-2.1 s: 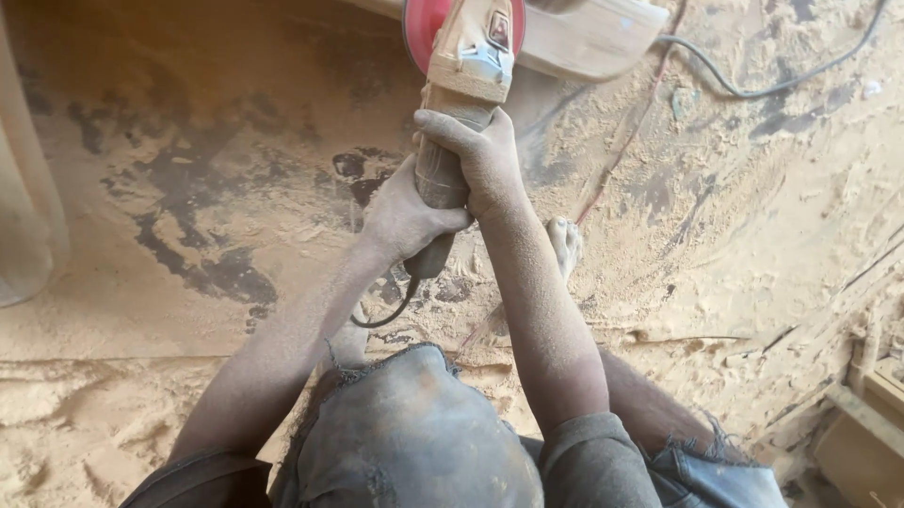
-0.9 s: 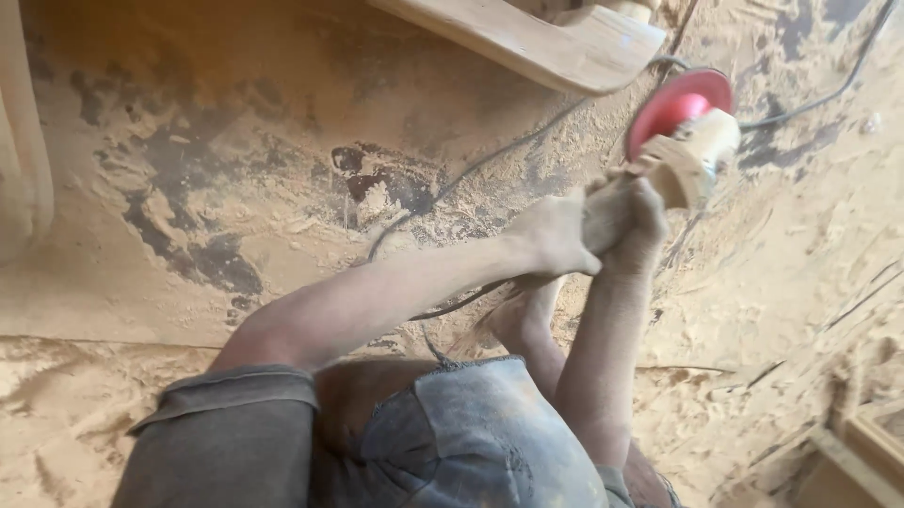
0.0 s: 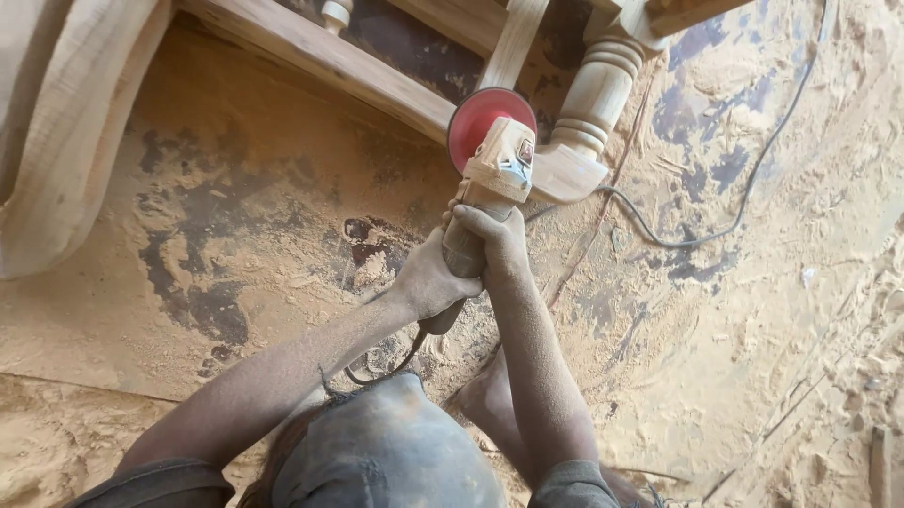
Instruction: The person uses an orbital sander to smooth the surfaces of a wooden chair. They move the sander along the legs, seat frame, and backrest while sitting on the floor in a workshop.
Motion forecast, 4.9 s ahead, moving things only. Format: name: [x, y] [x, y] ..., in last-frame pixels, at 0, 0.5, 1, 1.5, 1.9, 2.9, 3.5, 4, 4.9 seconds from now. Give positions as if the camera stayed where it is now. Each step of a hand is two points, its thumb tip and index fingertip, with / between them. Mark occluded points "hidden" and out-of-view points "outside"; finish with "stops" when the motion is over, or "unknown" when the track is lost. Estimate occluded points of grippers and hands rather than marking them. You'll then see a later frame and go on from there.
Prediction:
corded sander with red disc: [489, 186] [468, 143] [456, 132] [462, 131] [487, 183] [595, 68] [563, 58] [554, 48] [561, 44]
left hand: [483, 286]/[459, 238] [484, 248]/[456, 198] [500, 253]/[448, 207] [514, 235]/[453, 186] [583, 244]/[519, 197] [664, 137]/[603, 123] [624, 118]/[561, 93] [613, 114]/[557, 95] [635, 112]/[576, 100]
right hand: [461, 211]/[464, 192] [438, 167]/[441, 143] [438, 175]/[431, 153] [445, 179]/[426, 145] [512, 207]/[462, 172] [594, 97]/[582, 77] [554, 74]/[538, 69] [550, 59]/[533, 61] [564, 72]/[549, 76]

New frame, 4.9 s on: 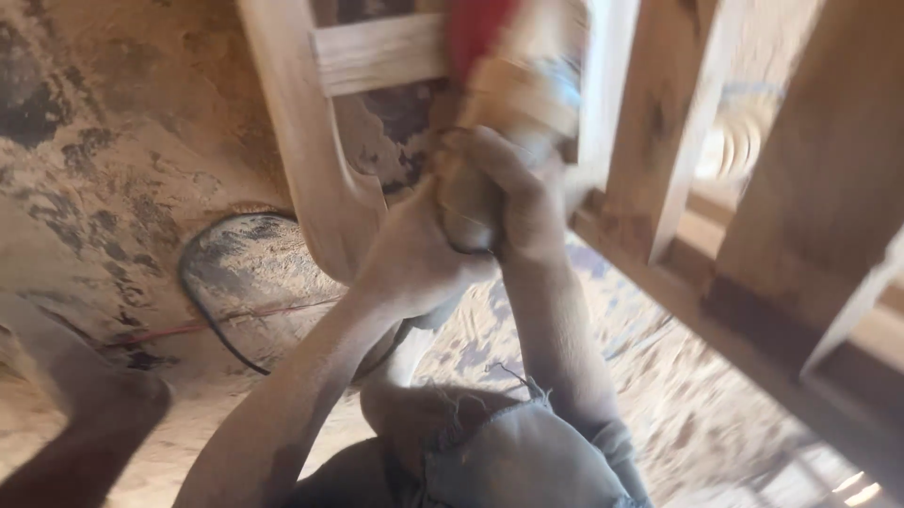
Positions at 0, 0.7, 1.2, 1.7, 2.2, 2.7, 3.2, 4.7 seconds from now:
corded sander with red disc: [506, 116] [529, 117] [502, 128] [500, 137] [529, 133] [528, 128] [372, 175] [590, 97]
left hand: [489, 262]/[464, 187] [497, 267]/[468, 193] [484, 281]/[453, 194] [481, 296]/[442, 202] [514, 289]/[475, 212] [525, 280]/[477, 177] [419, 307]/[362, 226] [568, 246]/[523, 187]
right hand: [473, 141]/[462, 129] [495, 136]/[487, 113] [476, 150]/[467, 129] [469, 175]/[462, 143] [504, 174]/[494, 152] [498, 173]/[492, 158] [341, 238]/[349, 181] [592, 111]/[560, 110]

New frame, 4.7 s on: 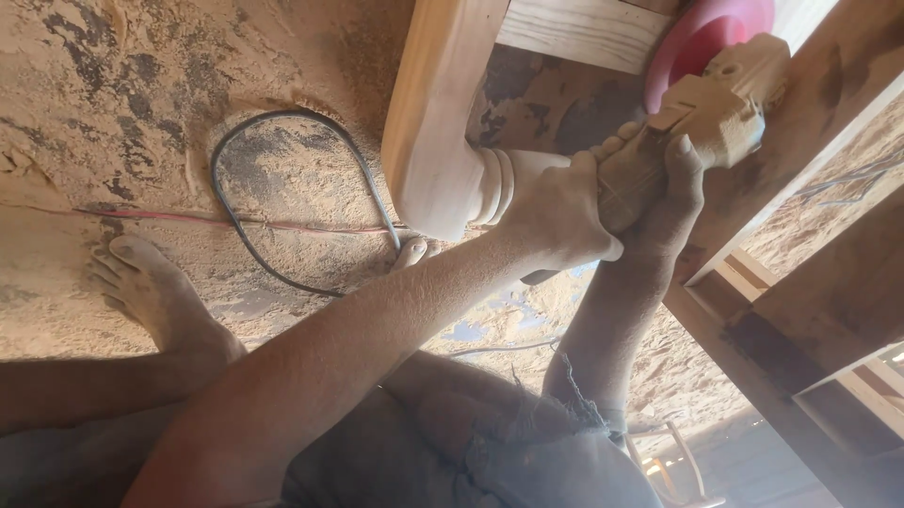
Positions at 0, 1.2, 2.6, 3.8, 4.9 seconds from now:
corded sander with red disc: [685, 130] [658, 132] [452, 246] [530, 350] [503, 406]
left hand: [614, 250]/[581, 183] [586, 258]/[560, 185] [459, 351]/[422, 245] [446, 384]/[453, 331] [399, 384]/[439, 350]
right hand: [686, 144]/[648, 128] [643, 148]/[604, 143] [423, 292]/[439, 230] [518, 379]/[519, 306] [494, 431]/[513, 376]

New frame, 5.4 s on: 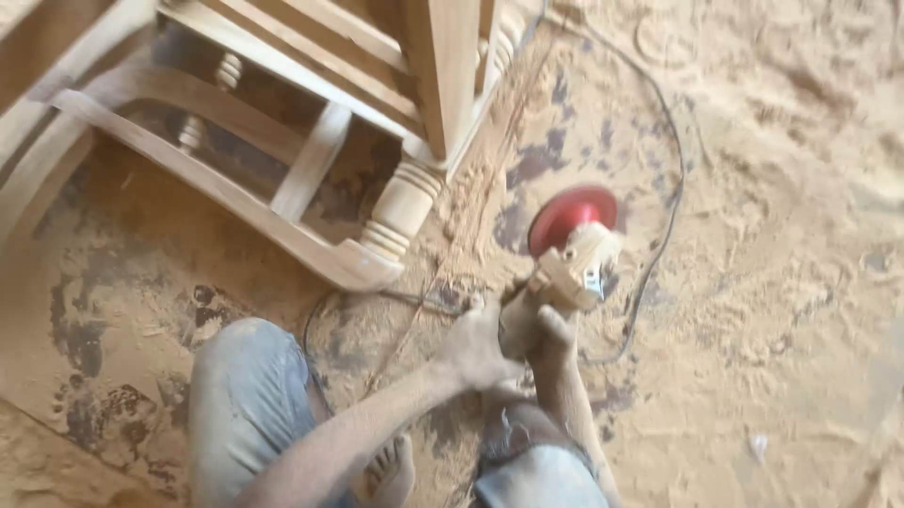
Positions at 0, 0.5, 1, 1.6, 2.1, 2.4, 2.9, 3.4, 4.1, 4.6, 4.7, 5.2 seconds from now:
corded sander with red disc: [561, 275] [471, 277] [387, 217] [382, 197] [390, 205] [395, 210] [419, 232] [465, 254] [395, 209] [387, 220] [387, 211] [383, 214]
left hand: [522, 365]/[498, 291] [482, 368]/[458, 312] [411, 294]/[401, 268] [402, 268]/[396, 248] [411, 277]/[407, 257] [422, 282]/[412, 259] [452, 303]/[436, 277] [483, 328]/[465, 301] [420, 283]/[411, 263] [412, 287]/[403, 262] [413, 284]/[405, 263] [404, 286]/[401, 265]
right hand: [544, 310]/[528, 271] [454, 309]/[452, 281] [370, 229]/[374, 226] [362, 198]/[371, 199] [368, 212]/[373, 212] [376, 218]/[380, 213] [402, 240]/[405, 235] [450, 260]/[448, 251] [374, 215]/[379, 212] [368, 226]/[372, 217] [369, 224]/[375, 216] [365, 219]/[371, 213]

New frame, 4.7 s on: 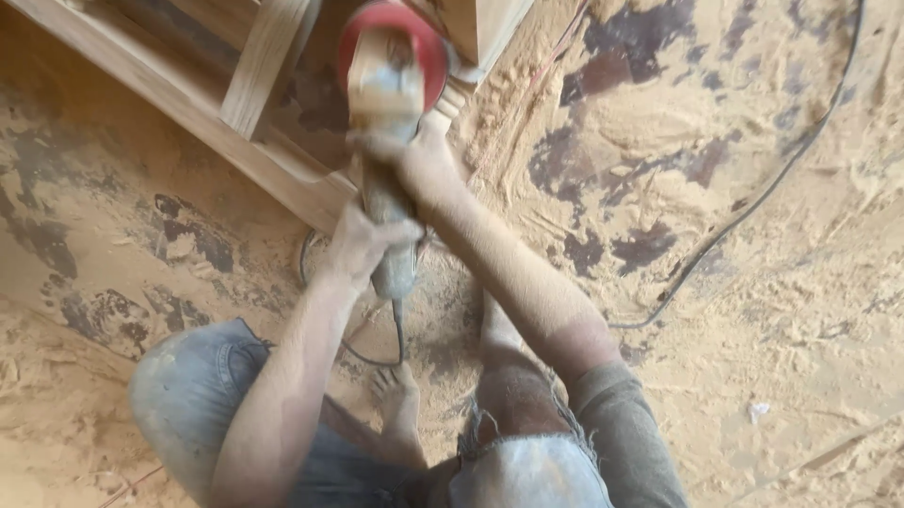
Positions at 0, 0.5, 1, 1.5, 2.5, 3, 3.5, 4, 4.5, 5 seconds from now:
corded sander with red disc: [387, 124] [382, 129] [425, 169] [503, 204] [565, 77] [544, 112] [518, 161] [588, 201] [618, 225] [653, 264]
left hand: [418, 234]/[411, 193] [407, 234]/[405, 196] [446, 275]/[433, 230] [498, 305]/[480, 246] [556, 194]/[552, 150] [537, 228]/[537, 182] [518, 275]/[513, 221] [552, 306]/[528, 240] [549, 300]/[533, 253] [559, 308]/[563, 265]
right hand: [361, 149]/[371, 129] [353, 147]/[365, 126] [397, 190]/[409, 164] [477, 220]/[483, 195] [538, 81]/[539, 74] [510, 121]/[521, 110] [484, 181]/[492, 166] [561, 220]/[563, 187] [584, 236]/[594, 215] [622, 272]/[631, 236]

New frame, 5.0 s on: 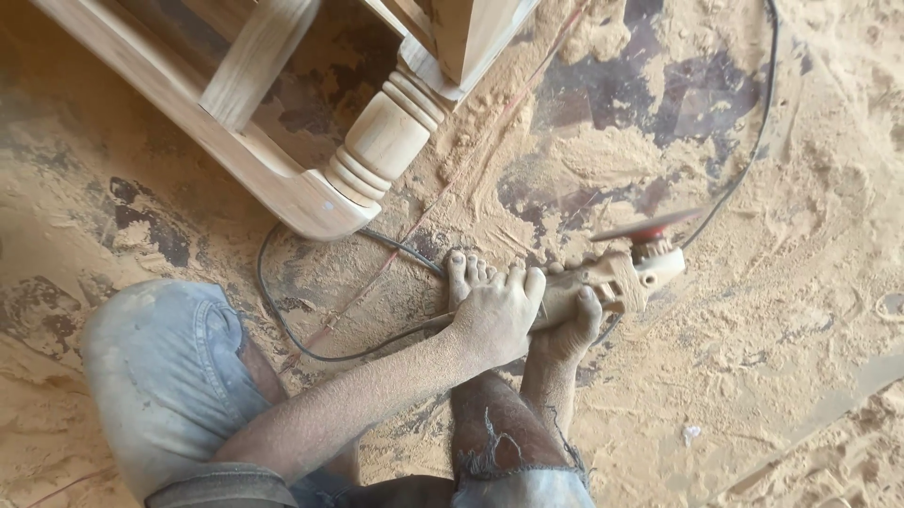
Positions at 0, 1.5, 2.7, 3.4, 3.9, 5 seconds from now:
corded sander with red disc: [605, 285] outside [618, 289] [645, 278] [626, 261] [121, 434]
left hand: [518, 323]/[524, 281] outside/[863, 456] [548, 416]/[542, 332] [562, 404]/[556, 319] [568, 407]/[550, 326] outside/[171, 488]
right hand: [577, 290]/[586, 259] outside [557, 290]/[600, 259] [585, 285]/[627, 243] [572, 281]/[607, 239] outside/[156, 467]

